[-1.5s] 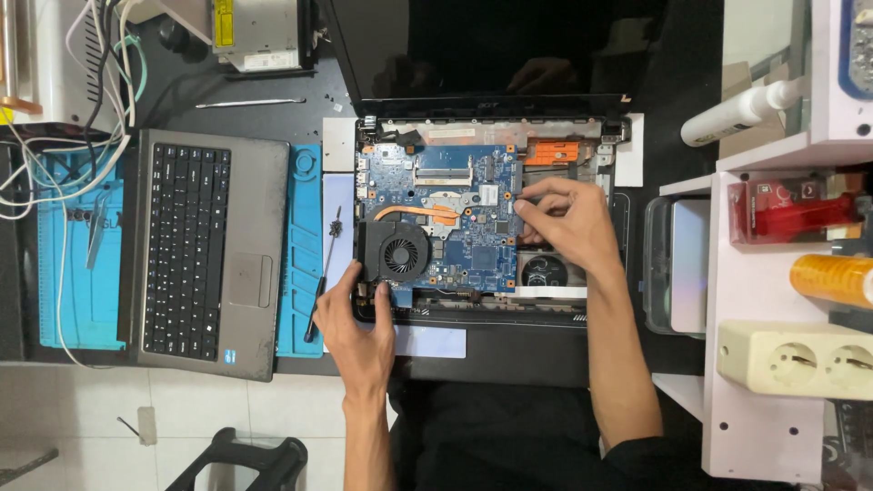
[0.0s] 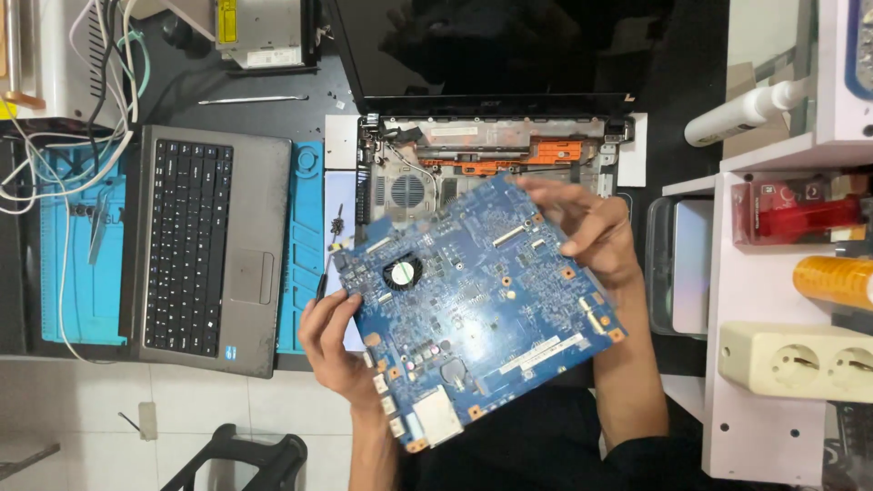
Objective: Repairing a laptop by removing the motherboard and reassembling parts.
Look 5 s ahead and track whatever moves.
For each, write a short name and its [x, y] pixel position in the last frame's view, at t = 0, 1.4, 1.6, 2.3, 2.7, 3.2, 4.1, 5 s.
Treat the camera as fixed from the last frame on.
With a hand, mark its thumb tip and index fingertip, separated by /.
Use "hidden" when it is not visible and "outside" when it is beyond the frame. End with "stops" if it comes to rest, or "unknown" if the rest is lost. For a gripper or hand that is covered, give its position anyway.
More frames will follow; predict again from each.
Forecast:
blue laptop motherboard: [477, 308] [446, 247] [445, 241] [437, 232] stops
left hand: [386, 318]/[353, 299] [390, 314]/[358, 278] [403, 321]/[362, 276] [393, 306]/[368, 271] [398, 305]/[372, 272] stops
right hand: [561, 268]/[574, 252] [523, 212]/[509, 180] [522, 211]/[508, 180] [512, 208]/[501, 176] [511, 211]/[518, 177] [509, 210]/[516, 176] [527, 313]/[535, 264] [537, 308]/[542, 286]

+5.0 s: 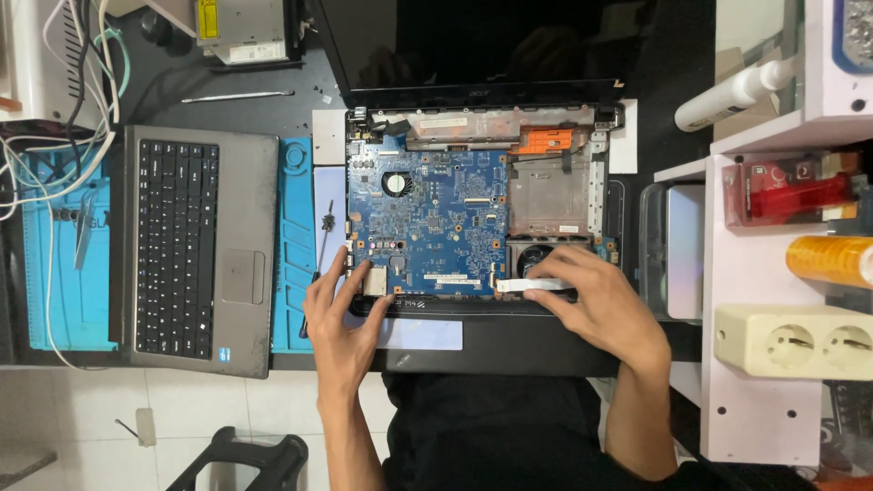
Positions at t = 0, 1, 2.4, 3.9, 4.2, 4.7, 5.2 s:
right hand: [530, 298]/[535, 275] [528, 292]/[532, 274] [510, 292]/[506, 273] [511, 298]/[502, 276] [510, 291]/[505, 274] [509, 294]/[503, 277] [513, 291]/[509, 266]

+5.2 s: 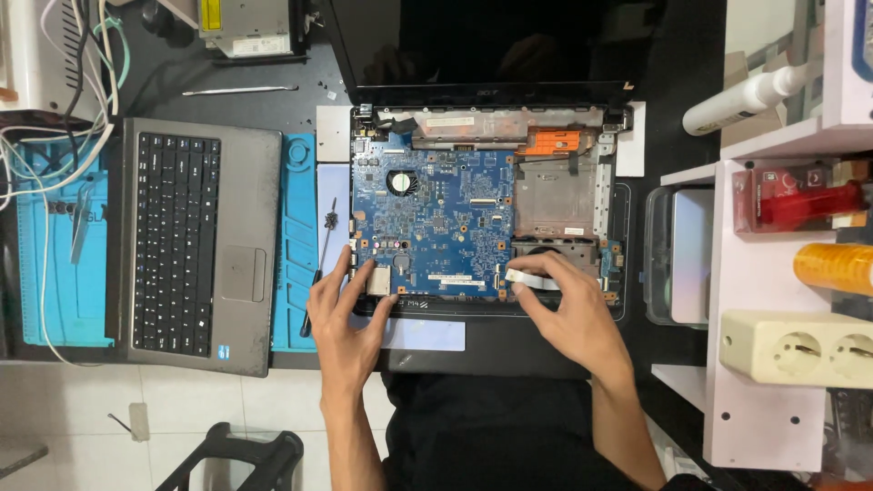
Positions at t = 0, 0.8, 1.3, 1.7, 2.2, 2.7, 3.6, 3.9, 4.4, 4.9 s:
right hand: [517, 291]/[513, 267] [512, 292]/[509, 273] [511, 293]/[508, 274] [510, 292]/[509, 275] [509, 292]/[510, 268] [512, 297]/[515, 267] [514, 295]/[513, 274] [498, 308]/[495, 283] [503, 304]/[498, 285] [507, 296]/[507, 270]

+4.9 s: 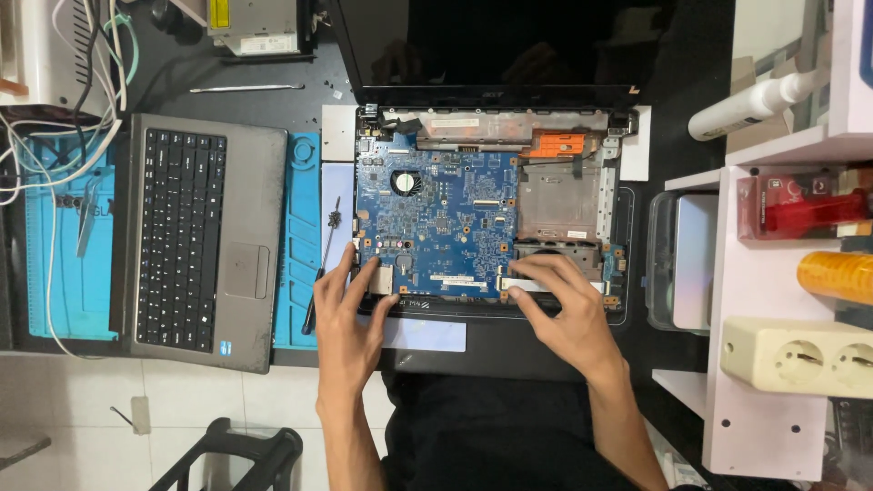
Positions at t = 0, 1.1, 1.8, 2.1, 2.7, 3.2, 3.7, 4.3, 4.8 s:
left hand: [394, 298]/[373, 259] [388, 296]/[377, 263] [392, 185]/[369, 147] [391, 178]/[368, 141] [383, 161]/[359, 127] [398, 169]/[368, 130] [410, 190]/[386, 141] [437, 211]/[412, 163] [435, 219]/[409, 171]
right hand: [511, 296]/[511, 271] [518, 277]/[524, 236] [506, 219]/[521, 182] [504, 220]/[518, 184] [502, 222]/[516, 183] [503, 225]/[516, 184] [507, 219]/[516, 181] [507, 219]/[519, 181] [503, 224]/[514, 187]

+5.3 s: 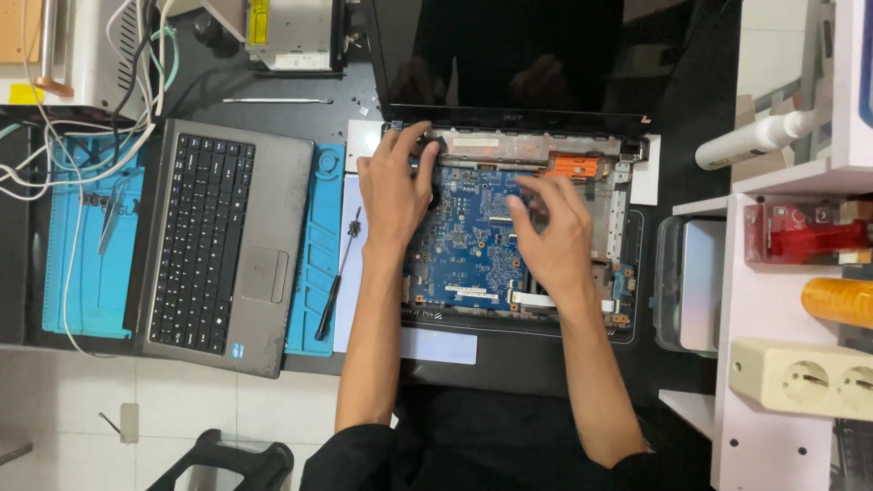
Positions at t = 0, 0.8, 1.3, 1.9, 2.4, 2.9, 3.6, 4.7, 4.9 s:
black display cable: [431, 143] [421, 143] [422, 145] [420, 146] [425, 149] [419, 157] stops
left hand: [431, 145]/[426, 126] [418, 146]/[417, 137] [415, 146]/[417, 138] [412, 148]/[415, 142] [396, 135]/[396, 129] [308, 170]/[317, 166] [391, 196]/[395, 190] [398, 200]/[400, 192] [398, 199]/[400, 191]
right hand: [516, 195]/[522, 174] [432, 153]/[434, 146] [430, 149]/[434, 144] [430, 152]/[432, 149] stops

